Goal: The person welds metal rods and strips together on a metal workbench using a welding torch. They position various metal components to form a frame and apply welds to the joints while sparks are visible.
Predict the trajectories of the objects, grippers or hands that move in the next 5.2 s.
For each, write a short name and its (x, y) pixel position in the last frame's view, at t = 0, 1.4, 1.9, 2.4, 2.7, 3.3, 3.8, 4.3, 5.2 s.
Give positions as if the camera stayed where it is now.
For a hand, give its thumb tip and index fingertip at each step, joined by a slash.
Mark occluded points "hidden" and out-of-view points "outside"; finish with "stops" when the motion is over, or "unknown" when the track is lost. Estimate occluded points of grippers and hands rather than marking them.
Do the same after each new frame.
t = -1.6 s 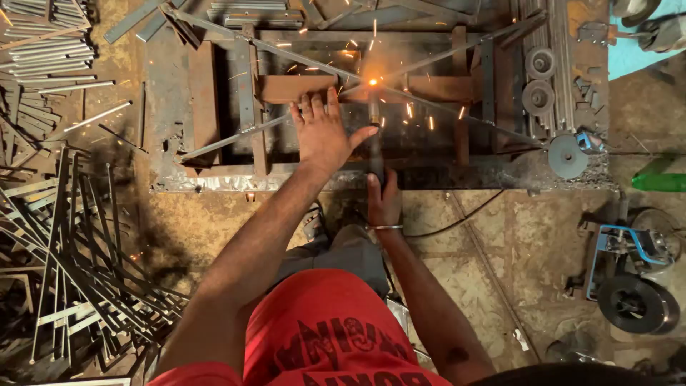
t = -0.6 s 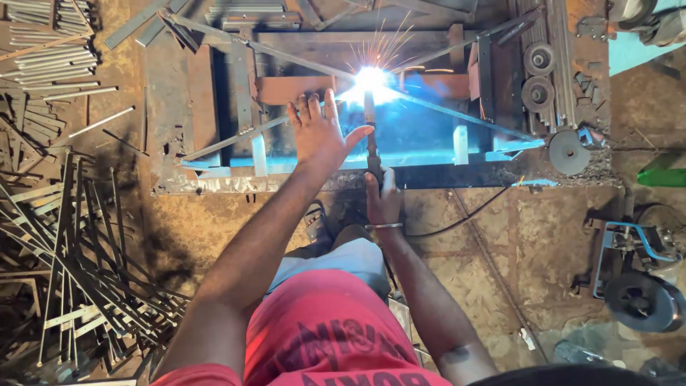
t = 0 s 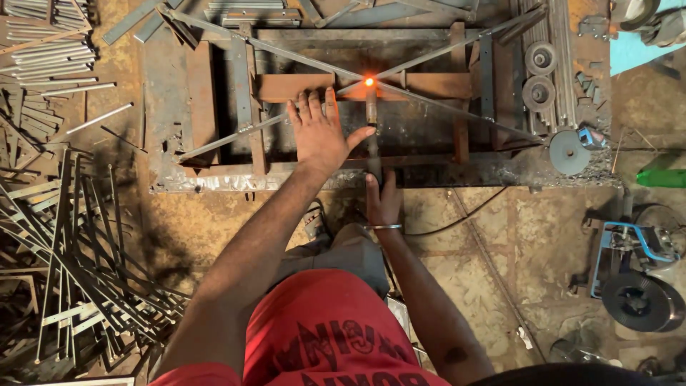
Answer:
welding torch: (373, 145) (372, 148) (373, 146) (375, 145) (374, 145) (372, 145) (372, 145) (371, 144) (435, 153)
left hand: (372, 131)/(325, 86) (371, 132)/(327, 88) (371, 130)/(327, 86) (373, 130)/(327, 84) (373, 131)/(325, 87) (371, 130)/(326, 85) (371, 127)/(326, 83) (370, 131)/(324, 84) (352, 88)/(325, 65)
right hand: (369, 175)/(383, 164) (368, 177)/(379, 167) (370, 176)/(382, 164) (370, 174)/(378, 168) (369, 174)/(379, 167) (368, 177)/(381, 169) (369, 172)/(378, 166) (369, 176)/(380, 167) (433, 195)/(433, 185)

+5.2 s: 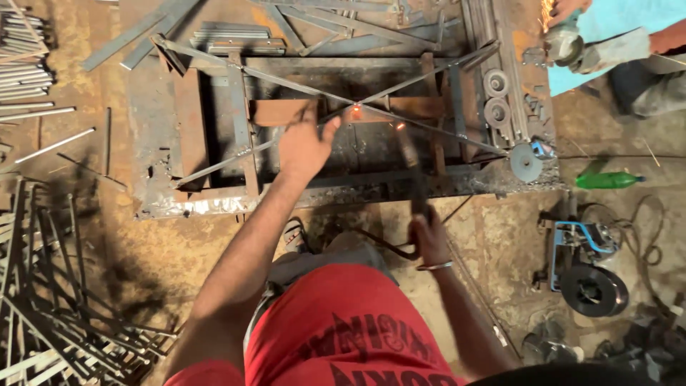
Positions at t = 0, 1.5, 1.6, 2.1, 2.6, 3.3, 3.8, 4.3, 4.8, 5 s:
welding torch: (416, 177) (415, 36) (427, 34) (445, 28) (413, 52) (414, 58) (412, 60) stops
left hand: (336, 121)/(311, 103) (333, 97)/(311, 94) (334, 105)/(314, 98) (333, 101)/(308, 98) (337, 101)/(315, 100) stops
right hand: (418, 215)/(417, 207) (442, 18)/(476, 12) (445, 24)/(478, 16) (447, 16)/(482, 15) (411, 47)/(445, 50) (413, 53)/(447, 44) (409, 55)/(442, 47) (407, 52)/(441, 54) (406, 53)/(439, 47) (406, 53)/(437, 47)

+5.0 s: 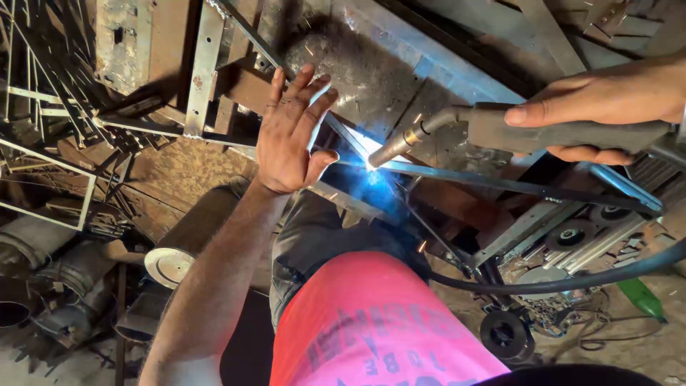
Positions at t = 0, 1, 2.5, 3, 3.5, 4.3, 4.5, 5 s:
welding torch: (497, 127) (499, 125) (495, 122) (495, 123) (496, 125) (494, 124) (496, 124) (620, 169)
left hand: (334, 155)/(331, 90) (332, 142)/(330, 90) (337, 158)/(330, 89) (338, 157)/(331, 87) (342, 161)/(333, 87) (338, 159)/(335, 89) (338, 158)/(335, 87) (333, 137)/(326, 71)
right hand: (495, 129)/(539, 150) (499, 124)/(540, 149) (493, 122)/(532, 149) (496, 120)/(529, 152) (499, 126)/(536, 150) (504, 121)/(540, 142) (511, 122)/(547, 143) (640, 222)/(619, 244)

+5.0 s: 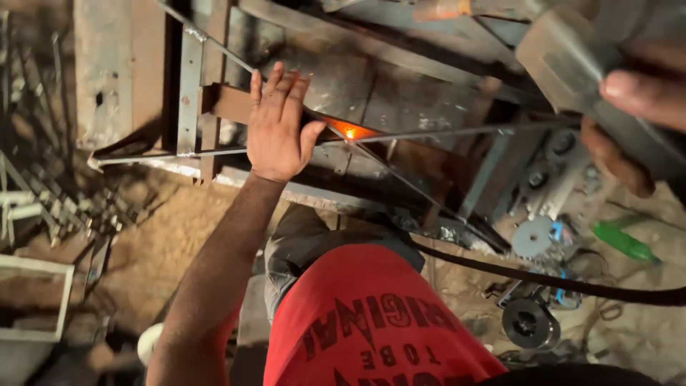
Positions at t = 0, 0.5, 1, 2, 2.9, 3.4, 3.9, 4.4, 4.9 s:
welding torch: (568, 64) (507, 275) (470, 281) (474, 267) (485, 270) (510, 243) (490, 232) stops
X-shaped metal frame: (350, 139) (350, 139) (350, 139) (350, 139) (350, 139) (350, 139) (350, 139) (350, 139) (426, 101)
left hand: (324, 122)/(303, 76) (340, 115)/(345, 87) (342, 204)/(344, 185) (346, 198)/(342, 183) (368, 200)/(365, 184) (361, 196)/(355, 179) (192, 182)/(182, 165) (215, 117)/(200, 108) (193, 105)/(182, 112)
right hand: (602, 91)/(602, 126) (489, 307)/(485, 289) (465, 297)/(469, 292) (456, 274)/(458, 278) (467, 267)/(463, 276) (497, 239)/(506, 248) (570, 199)/(561, 201) (592, 71)/(602, 41) (560, 80)/(569, 70)

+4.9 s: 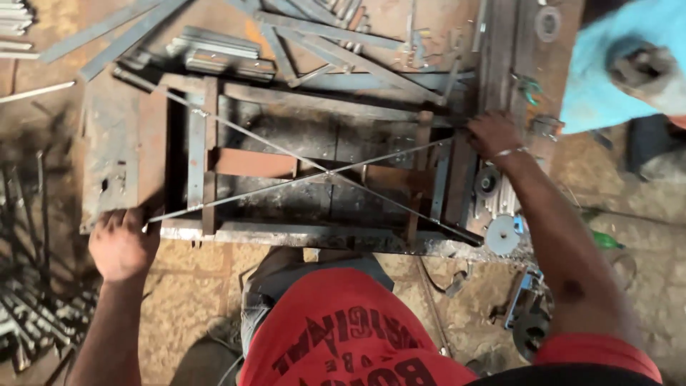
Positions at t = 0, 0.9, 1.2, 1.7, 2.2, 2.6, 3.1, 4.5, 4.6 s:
X-shaped metal frame: (329, 173) (330, 184) (333, 190) (347, 169) (330, 95) (298, 163) (296, 182) (243, 233) (243, 233)
left hand: (153, 216)/(142, 223) (159, 219)/(154, 228) (160, 231)/(154, 237) (162, 219)/(160, 223) (65, 131)/(60, 129) (16, 62)/(10, 56) (82, 72)/(78, 65) (251, 239)/(255, 221) (256, 254)/(260, 238)
right hand: (470, 140)/(474, 131) (474, 146)/(486, 137) (484, 149)/(489, 143) (563, 96)/(576, 83) (523, 150)/(532, 129) (465, 229)/(466, 209) (462, 264)/(464, 246) (340, 261)/(303, 236) (338, 258)/(299, 233)

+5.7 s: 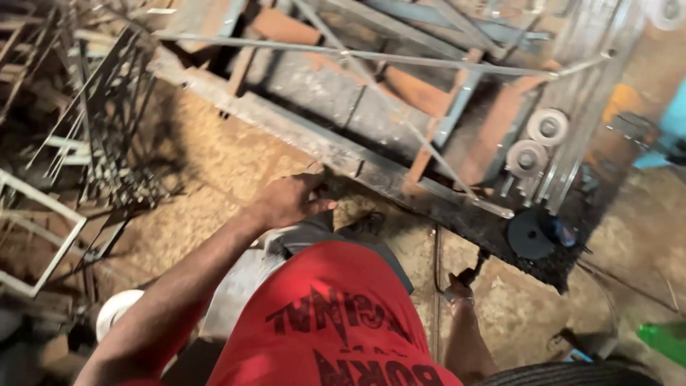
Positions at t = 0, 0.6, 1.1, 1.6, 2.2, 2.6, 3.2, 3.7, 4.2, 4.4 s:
welding torch: (469, 274) hidden hidden (374, 180) (388, 123) (370, 112) (310, 109) (296, 145) (307, 124) (297, 123)
left hand: (334, 206)/(323, 186) (311, 198)/(303, 186) (283, 189)/(279, 185) (304, 181)/(306, 184) (302, 138)/(310, 139) (296, 136)/(300, 132) (299, 122)/(294, 132) (257, 159)/(288, 145) (300, 146)/(315, 133) (300, 161)/(308, 152)
right hand: (446, 278)/(445, 262) (376, 220)/(377, 213) (291, 199)/(295, 193) (348, 190)/(347, 184) (374, 147)/(362, 141) (360, 135)/(352, 135) (283, 146)/(320, 125) (297, 167)/(320, 148) (287, 153)/(334, 119) (286, 160)/(323, 120)

